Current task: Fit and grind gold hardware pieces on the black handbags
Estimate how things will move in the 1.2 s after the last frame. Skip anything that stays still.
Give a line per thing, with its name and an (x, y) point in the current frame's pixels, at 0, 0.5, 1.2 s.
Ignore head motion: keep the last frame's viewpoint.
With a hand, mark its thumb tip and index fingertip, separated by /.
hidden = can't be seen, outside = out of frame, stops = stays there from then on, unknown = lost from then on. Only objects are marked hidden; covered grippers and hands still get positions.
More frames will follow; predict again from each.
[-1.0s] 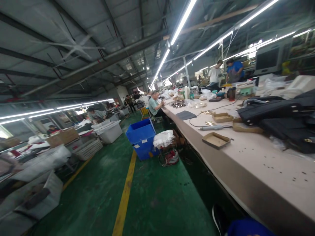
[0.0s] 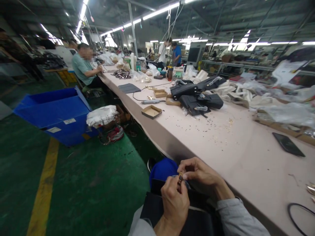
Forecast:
left hand: (179, 181)/(184, 182) (177, 181)/(182, 179) (176, 179)/(180, 177)
right hand: (183, 177)/(180, 175) (177, 174)/(176, 179) (177, 172)/(175, 174)

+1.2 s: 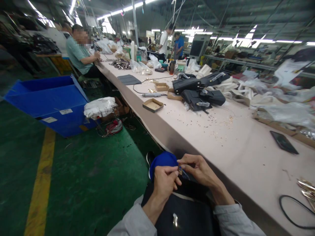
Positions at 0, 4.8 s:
right hand: (180, 165)/(178, 167) (258, 146)/(264, 148)

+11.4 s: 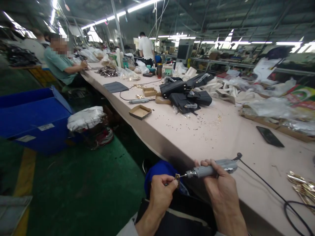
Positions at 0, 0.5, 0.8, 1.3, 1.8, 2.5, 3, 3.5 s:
small gold rectangular hardware plate: (177, 178) (177, 181) (178, 183) (177, 185) (178, 185) stops
gray corded rotary tool: (212, 170) (210, 170) (212, 172) (214, 173) (217, 175) (225, 186) (225, 193) (215, 191)
left hand: (177, 180)/(178, 183) (177, 178)/(179, 185) (177, 179)/(180, 187) (176, 180)/(180, 187) (176, 180)/(179, 188) (177, 181)/(179, 189) (178, 183)/(180, 190) (180, 195)/(182, 195)
right hand: (210, 161)/(213, 162) (208, 162)/(212, 163) (209, 162)/(214, 163) (212, 164)/(215, 164) (213, 165)/(218, 165) (209, 179)/(219, 171) (202, 183)/(211, 179) (190, 181)/(202, 174)

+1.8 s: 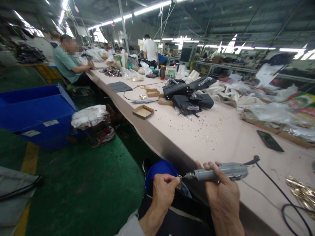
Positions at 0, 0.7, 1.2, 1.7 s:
gray corded rotary tool: (218, 173) (225, 181) (224, 187) (215, 185)
left hand: (178, 178)/(180, 185) (179, 179)/(181, 186) (179, 180)/(181, 187) (181, 191)/(183, 191)
right hand: (214, 163)/(218, 164) (210, 174)/(220, 168) (204, 178)/(212, 175) (192, 175)/(204, 170)

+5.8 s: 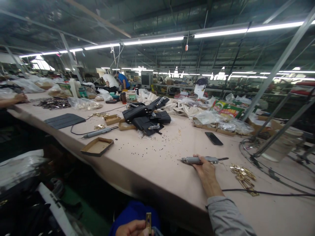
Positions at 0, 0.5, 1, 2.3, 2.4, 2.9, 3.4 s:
small gold rectangular hardware plate: hidden hidden (152, 223) (149, 223) (149, 222) (148, 225) (148, 230)
gray corded rotary tool: (199, 161) (200, 161) (207, 164) (170, 206) (170, 207) (164, 210) (154, 220)
right hand: (198, 155)/(202, 156) (198, 156)/(203, 157) (207, 156)/(209, 158) (162, 202)/(170, 191) (161, 202)/(169, 192) (152, 209)/(158, 199) (133, 226)/(144, 207)

